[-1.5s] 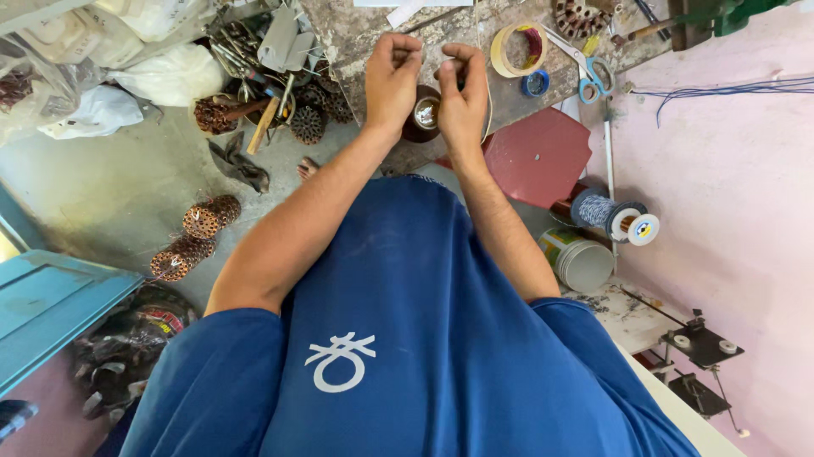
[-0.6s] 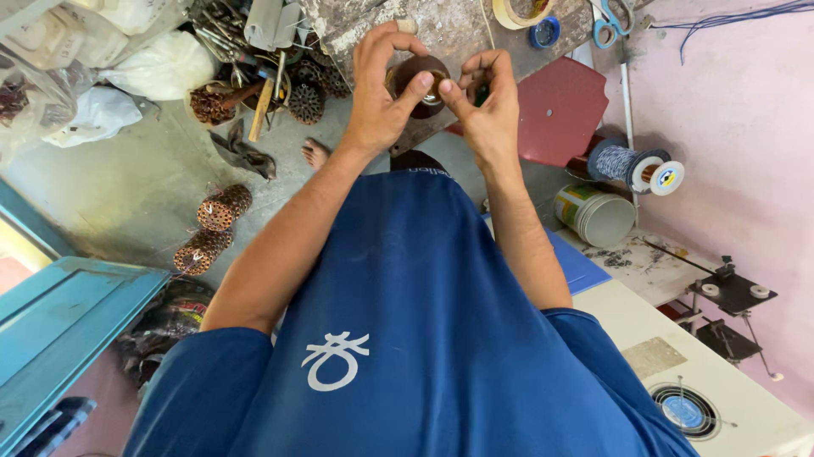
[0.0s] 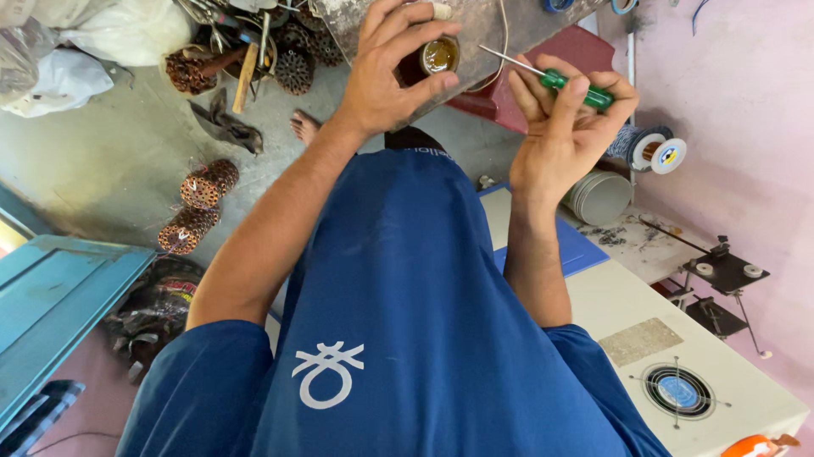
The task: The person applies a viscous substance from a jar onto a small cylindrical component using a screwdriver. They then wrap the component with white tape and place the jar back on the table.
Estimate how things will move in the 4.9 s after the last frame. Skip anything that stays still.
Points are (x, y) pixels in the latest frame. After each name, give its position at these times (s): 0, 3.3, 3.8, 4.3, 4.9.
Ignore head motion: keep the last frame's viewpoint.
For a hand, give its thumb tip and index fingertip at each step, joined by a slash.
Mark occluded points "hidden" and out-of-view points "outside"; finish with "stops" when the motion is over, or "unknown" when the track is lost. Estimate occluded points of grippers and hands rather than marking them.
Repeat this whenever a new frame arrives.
green-handled screwdriver: (552, 80) (486, 57) (480, 46) (474, 34) (482, 57)
right hand: (572, 85)/(590, 75) (472, 54)/(498, 59) unknown

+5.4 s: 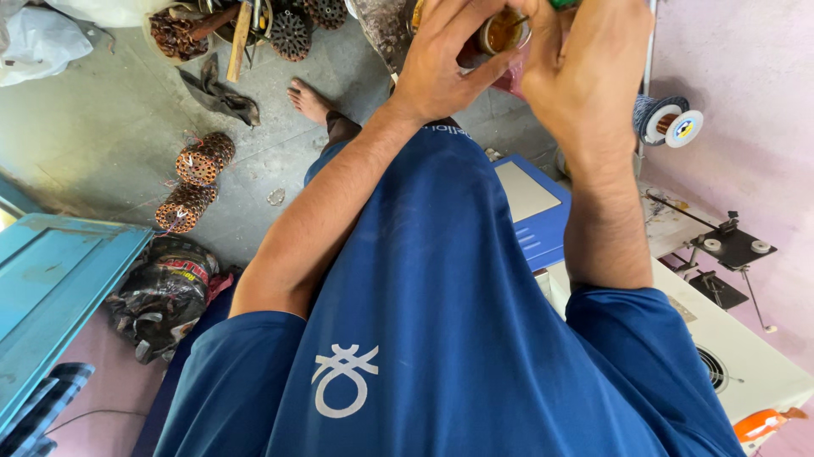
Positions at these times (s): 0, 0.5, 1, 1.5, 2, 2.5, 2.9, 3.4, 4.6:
brown glass bottle: (488, 37) (478, 35) (483, 41) (481, 30) (481, 32) (476, 28) (482, 35) (484, 33) (474, 29)
green-handled screwdriver: (557, 4) (549, 46) (551, 15) (557, 16) (576, 20) (579, 15) (538, 11) outside outside
left hand: (509, 54)/outside (508, 49)/outside (509, 61)/(498, 2) (508, 50)/outside (508, 51)/outside (503, 42)/outside (503, 52)/outside (504, 49)/outside (502, 47)/outside
right hand: (542, 0)/outside (528, 41)/(570, 43) outside/(577, 5) (565, 1)/outside (553, 5)/outside (558, 6)/outside (549, 2)/outside outside outside

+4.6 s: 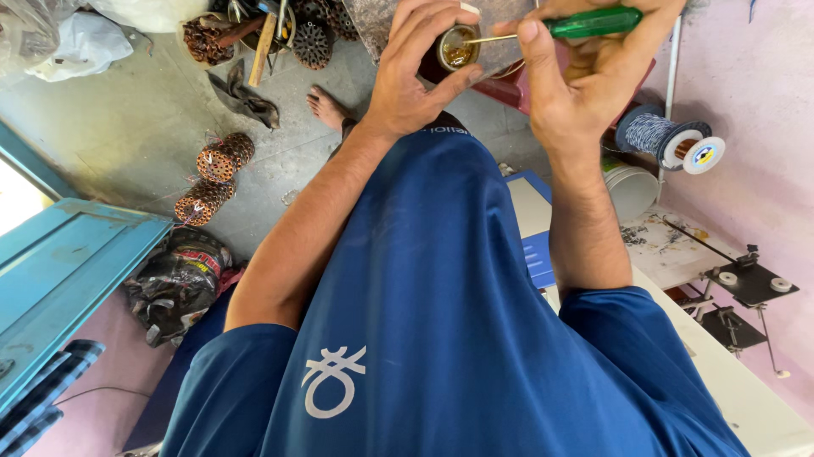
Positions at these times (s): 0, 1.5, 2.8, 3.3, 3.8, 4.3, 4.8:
brown glass bottle: (448, 53) (444, 55) (448, 60) (448, 60) (447, 71) (418, 101) (378, 95)
green-handled screwdriver: (552, 28) (527, 20) (568, 33) (534, 58) (500, 59) (456, 77) (431, 72)
sticky amber lump of resin: hidden hidden (417, 69) (422, 28) outside (391, 52) (359, 58)
left hand: (478, 71)/(467, 15) (472, 74)/(462, 18) (433, 76)/(434, 65) (426, 34)/outside (414, 3)/outside (390, 59)/(430, 42) (352, 64)/(418, 93)
right hand: (525, 19)/outside (504, 18)/outside (554, 19)/outside (512, 51)/(580, 26) (478, 57)/(534, 44) (437, 91)/(474, 58) (415, 87)/(434, 47)

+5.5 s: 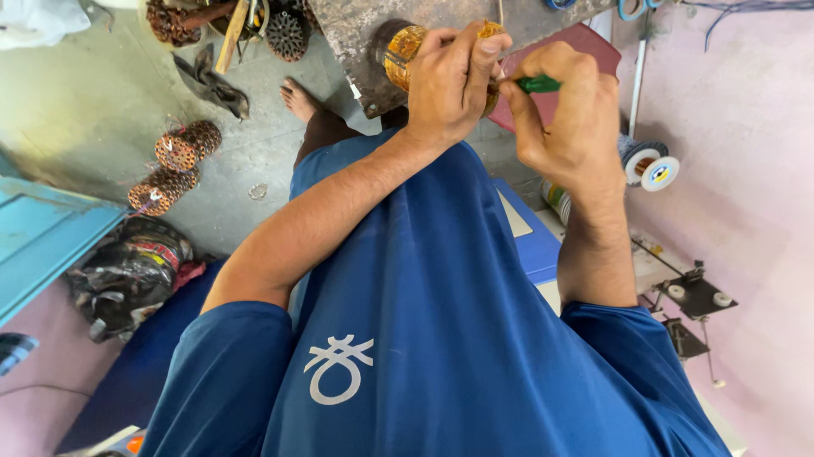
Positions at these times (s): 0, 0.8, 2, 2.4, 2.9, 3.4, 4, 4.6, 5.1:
brown glass bottle: (430, 66) (466, 60) (449, 69) stops
green-handled screwdriver: (524, 84) (561, 64) (581, 47) (548, 97) (493, 98) (502, 89) (575, 81) (569, 84) (591, 99)
sticky amber lump of resin: (490, 29) (484, 13) (435, 38) (432, 48) (408, 9) outside outside outside outside
left hand: (494, 42)/(503, 36) (500, 28)/(516, 29) (440, 54)/(402, 37) (436, 63)/(427, 34) (391, 24)/(412, 8) (381, 0)/outside outside outside (408, 43)/(406, 2)
right hand: (503, 80)/(539, 62) (544, 52)/(585, 28) (576, 36)/(627, 28) (532, 100)/(608, 104) (487, 103)/(506, 137) (502, 99)/(513, 128) (573, 90)/(599, 93) (567, 92)/(593, 94) (610, 94)/(672, 75)

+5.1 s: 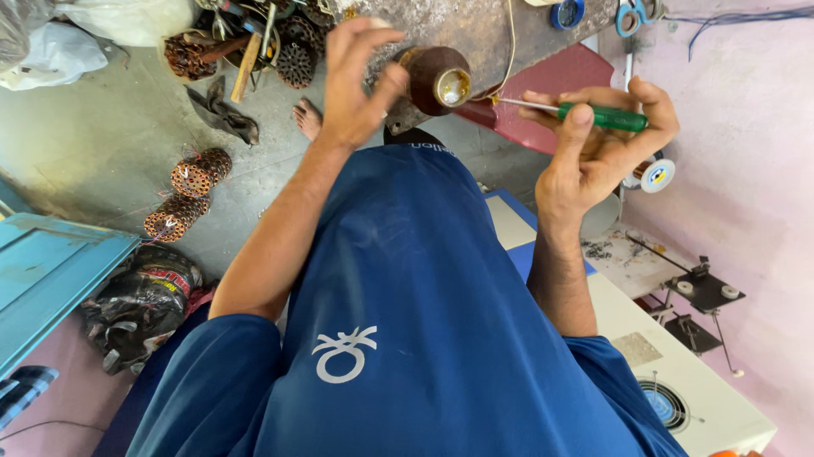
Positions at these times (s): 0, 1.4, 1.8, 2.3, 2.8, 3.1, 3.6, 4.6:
brown glass bottle: (435, 80) (478, 59) (485, 30) (468, 8) (472, 85) (456, 85) stops
green-handled screwdriver: (563, 112) (536, 89) (521, 77) (569, 50) (570, 33) (538, 35) (507, 37) (541, 2)
left hand: (400, 74)/(396, 39) (503, 85)/(498, 34) (507, 52)/(495, 7) (504, 22)/outside (503, 126)/(496, 45) (483, 78)/outside (451, 48)/(447, 40) (361, 29)/outside
right hand: (580, 106)/(633, 87) (529, 91)/(546, 108) (516, 82)/(525, 105) (561, 64)/(577, 76) (601, 30)/(604, 25) (566, 24)/(572, 21) (524, 26)/(542, 17) outside

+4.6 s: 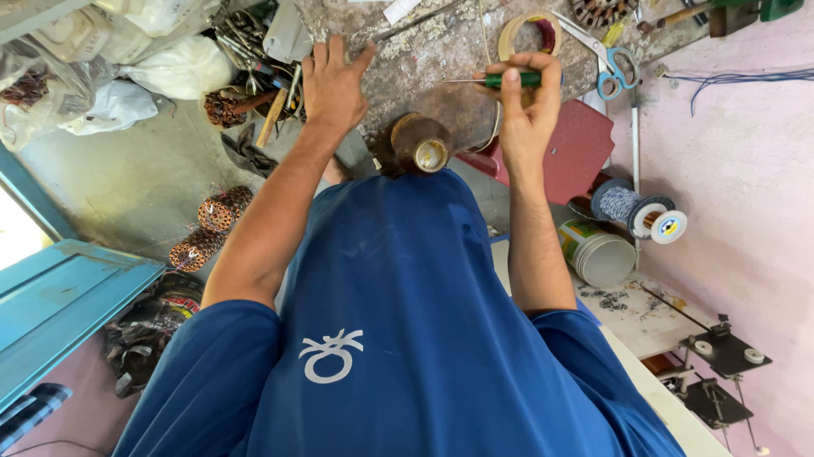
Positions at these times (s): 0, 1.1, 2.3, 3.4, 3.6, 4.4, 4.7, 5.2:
brown glass bottle: (420, 143) (437, 133) (437, 139) stops
green-handled screwdriver: (490, 80) (507, 149) (508, 118) hidden hidden (497, 113) stops
left hand: (350, 94)/(370, 46) (460, 149)/(443, 115) (469, 92)/(453, 95) (470, 111)/(463, 107) (461, 114)/(453, 108) (464, 106)/(453, 88) (459, 110)/(452, 96) (468, 115)/(457, 98)
right hand: (512, 71)/(517, 62) (488, 140)/(560, 137) (485, 103)/(526, 120) (491, 99)/(540, 98) unknown

